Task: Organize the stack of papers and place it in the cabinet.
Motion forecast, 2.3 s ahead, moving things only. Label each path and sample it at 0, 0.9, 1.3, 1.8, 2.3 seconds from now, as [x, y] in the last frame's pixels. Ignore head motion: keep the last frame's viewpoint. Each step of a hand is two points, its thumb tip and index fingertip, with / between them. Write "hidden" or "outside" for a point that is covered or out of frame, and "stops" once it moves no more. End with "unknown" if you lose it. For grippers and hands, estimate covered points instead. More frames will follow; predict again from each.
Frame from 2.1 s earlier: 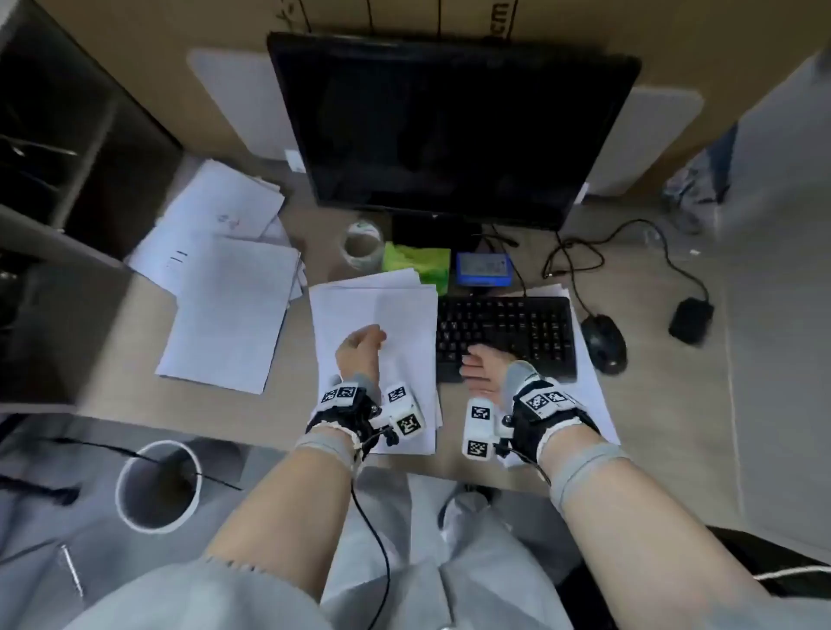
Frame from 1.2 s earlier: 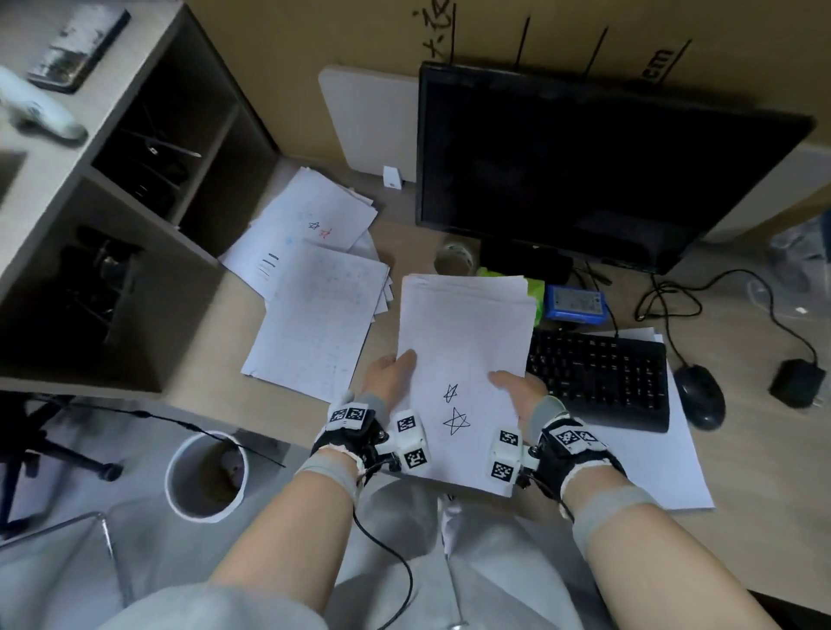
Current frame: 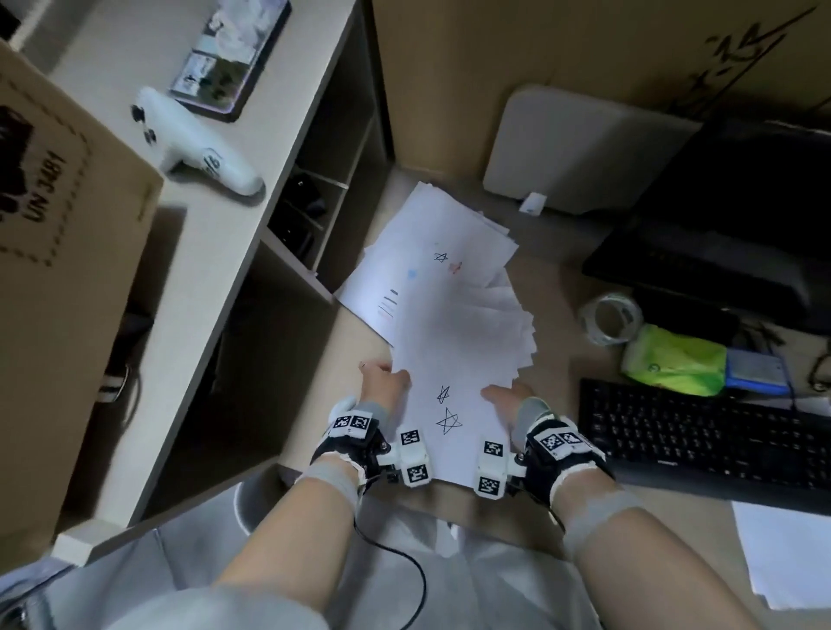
stack of white papers: [454, 383] [443, 287] [439, 289] [440, 306] [435, 315]
left hand: [406, 381]/[392, 369] [394, 240]/[388, 257] [392, 258]/[382, 272] [389, 303]/[380, 320] [397, 305]/[389, 325]
right hand: [479, 391]/[507, 392] [460, 288]/[480, 307] [467, 291]/[476, 301] [487, 293]/[503, 291] [468, 313]/[487, 308]

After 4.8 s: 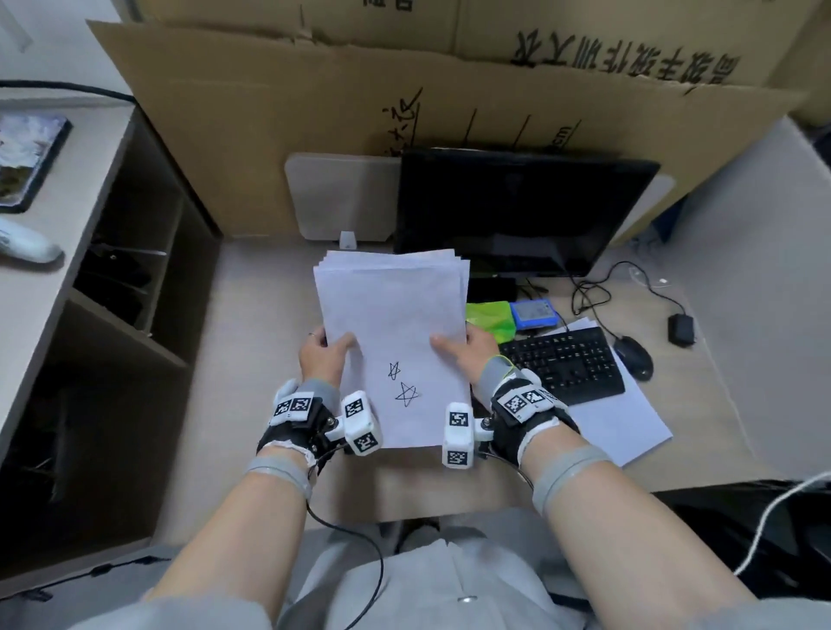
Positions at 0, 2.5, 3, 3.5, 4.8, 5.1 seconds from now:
stack of white papers: [396, 348] [619, 395] [730, 387] [685, 354] [354, 364] [278, 367]
left hand: [352, 341]/[348, 337] [612, 391]/[590, 404] [697, 386]/[666, 395] [666, 375]/[634, 367] [325, 425]/[311, 410] [251, 437]/[237, 421]
right hand: [431, 340]/[437, 336] [691, 406]/[682, 408] [806, 378]/[813, 386] [760, 364]/[738, 366] [421, 385]/[422, 365] [350, 381]/[352, 358]

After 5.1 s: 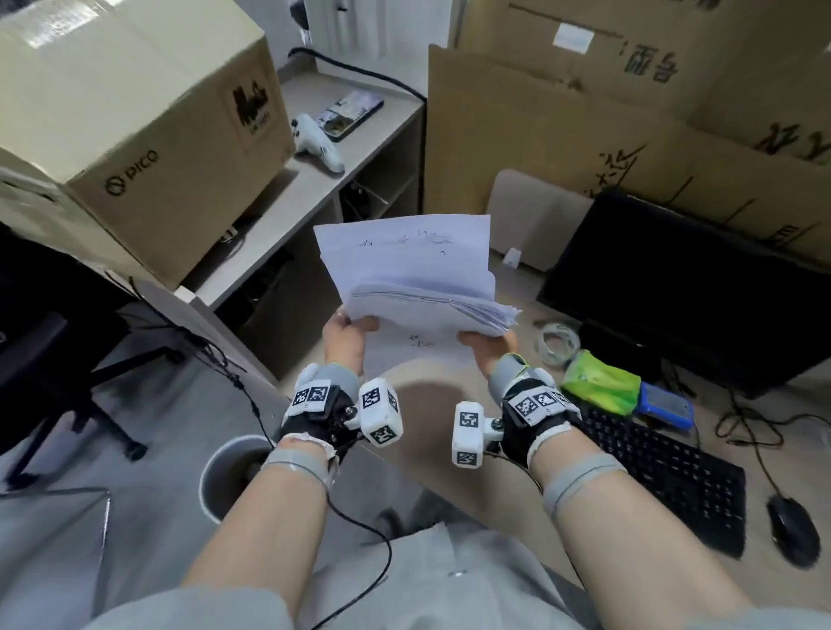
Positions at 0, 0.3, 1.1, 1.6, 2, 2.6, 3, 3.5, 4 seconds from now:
stack of white papers: [415, 296] [393, 274] [398, 314] [405, 246] [398, 294] [402, 304] [407, 296] [413, 369] [410, 376]
left hand: [375, 331]/[374, 314] [355, 315]/[353, 299] [364, 324]/[365, 320] [357, 265]/[355, 257] [365, 295]/[359, 293] [367, 308]/[360, 305] [377, 311]/[368, 305] [376, 379]/[369, 381] [374, 418]/[361, 423]
right hand: [457, 337]/[467, 324] [437, 310]/[441, 303] [430, 330]/[436, 317] [441, 268]/[443, 260] [433, 305]/[433, 300] [428, 317]/[435, 316] [439, 296]/[440, 286] [442, 366]/[457, 364] [448, 384]/[454, 385]

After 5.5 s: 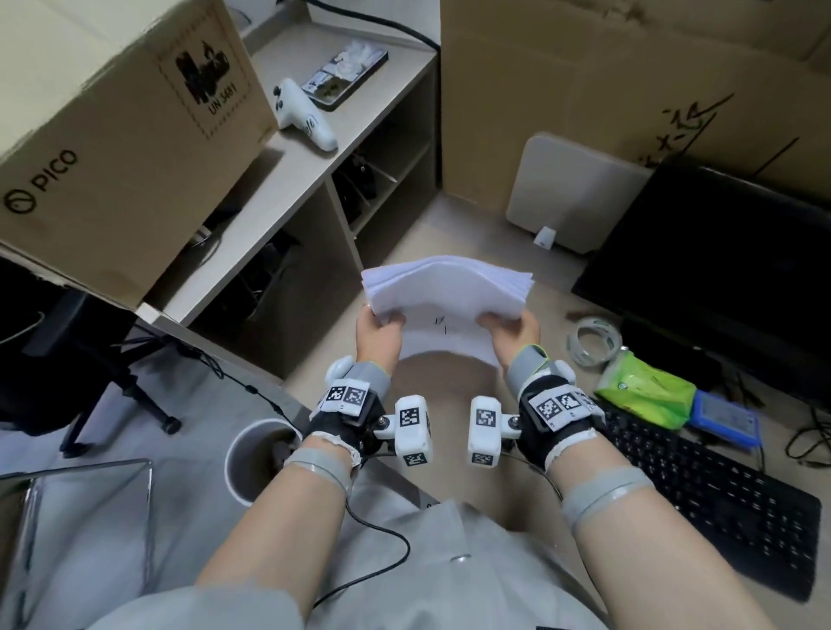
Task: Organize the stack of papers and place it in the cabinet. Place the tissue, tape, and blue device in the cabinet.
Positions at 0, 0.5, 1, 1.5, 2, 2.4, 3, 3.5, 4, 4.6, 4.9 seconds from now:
stack of white papers: [445, 305] [441, 327] [445, 283] [438, 329] [458, 314] [450, 310] [462, 282] [439, 218] [404, 214] [395, 212] [395, 212]
left hand: [401, 318]/[399, 305] [386, 327]/[392, 322] [381, 287]/[384, 273] [384, 325]/[389, 322] [420, 336]/[409, 339] [412, 330]/[402, 329] [393, 312]/[393, 310] [374, 285]/[374, 285] [368, 277]/[367, 275] [368, 277]/[367, 269] [380, 278]/[376, 272]
right hand: [482, 321]/[485, 313] [478, 345]/[483, 330] [488, 300]/[489, 285] [481, 340]/[506, 328] [496, 309]/[497, 296] [479, 326]/[479, 319] [497, 315]/[492, 315] [470, 252]/[465, 256] [398, 226]/[406, 229] [395, 229]/[394, 227] [407, 244]/[408, 233]

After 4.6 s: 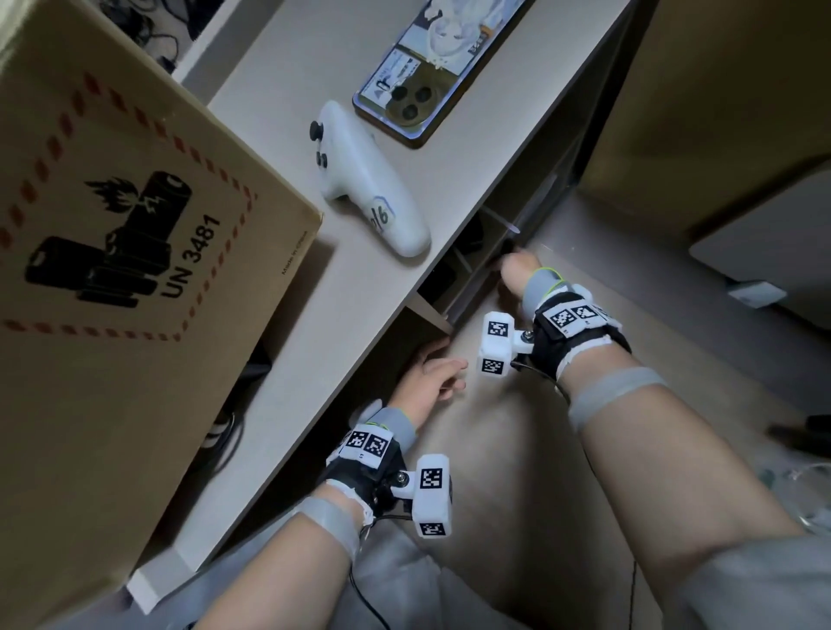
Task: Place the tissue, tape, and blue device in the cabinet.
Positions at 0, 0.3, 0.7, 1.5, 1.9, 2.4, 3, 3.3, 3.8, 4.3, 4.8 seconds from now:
green tissue pack: outside outside outside outside outside outside [660, 492] [520, 476] [396, 350] stops
left hand: [460, 363]/[459, 353] [479, 372]/[472, 353] [633, 474]/[628, 440] [739, 561]/[752, 550] [778, 541]/[785, 528] outside [651, 541]/[633, 518] [452, 522]/[446, 514] [349, 484]/[354, 481] [368, 455]/[372, 462] [497, 468]/[498, 470]
right hand: [500, 261]/[496, 251] [519, 300]/[524, 287] [709, 467]/[716, 450] outside outside outside [680, 537]/[677, 533] [532, 509]/[532, 506] [421, 397]/[432, 411] [407, 374]/[418, 350] [637, 429]/[681, 404]

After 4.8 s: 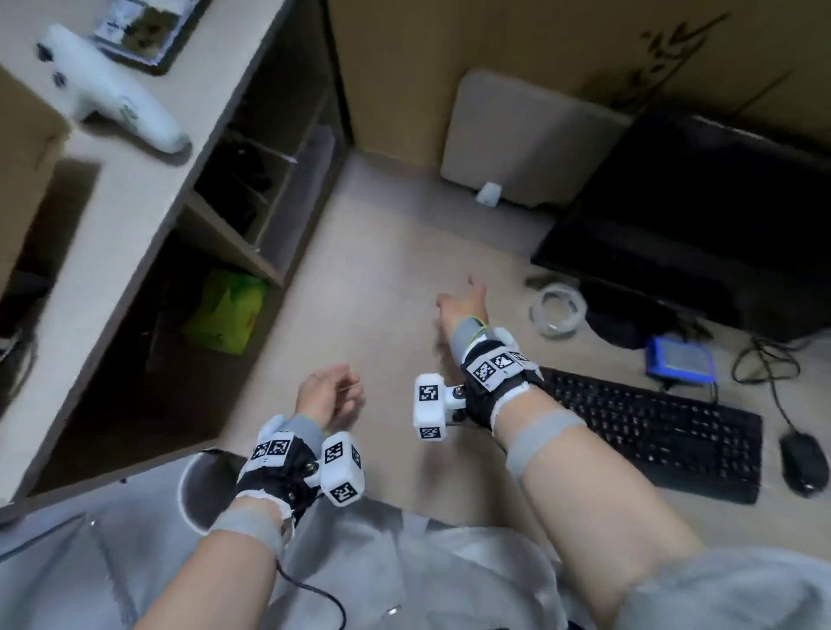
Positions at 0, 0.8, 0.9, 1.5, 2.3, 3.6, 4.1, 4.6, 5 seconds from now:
roll of clear tape: [557, 309] [478, 348] [482, 359] [574, 384] [605, 382] [439, 394] [396, 382] [349, 391] [256, 402]
blue battery device: [680, 360] [680, 360] [680, 360] [677, 361] [692, 365] [460, 368] [401, 372] [335, 381] [237, 385]
left hand: [350, 371]/[353, 375] [524, 366]/[503, 362] [525, 375]/[506, 370] [627, 358]/[613, 359] [730, 351]/[684, 364] [450, 395]/[470, 389] [379, 388]/[410, 377] [298, 384]/[350, 370] [208, 387]/[248, 385]
right hand: [440, 300]/[465, 276] [582, 362]/[553, 354] [605, 369]/[578, 358] [687, 384]/[695, 359] [716, 399]/[717, 370] [456, 395]/[474, 380] [393, 398]/[417, 375] [327, 358]/[331, 375] [217, 365]/[239, 372]

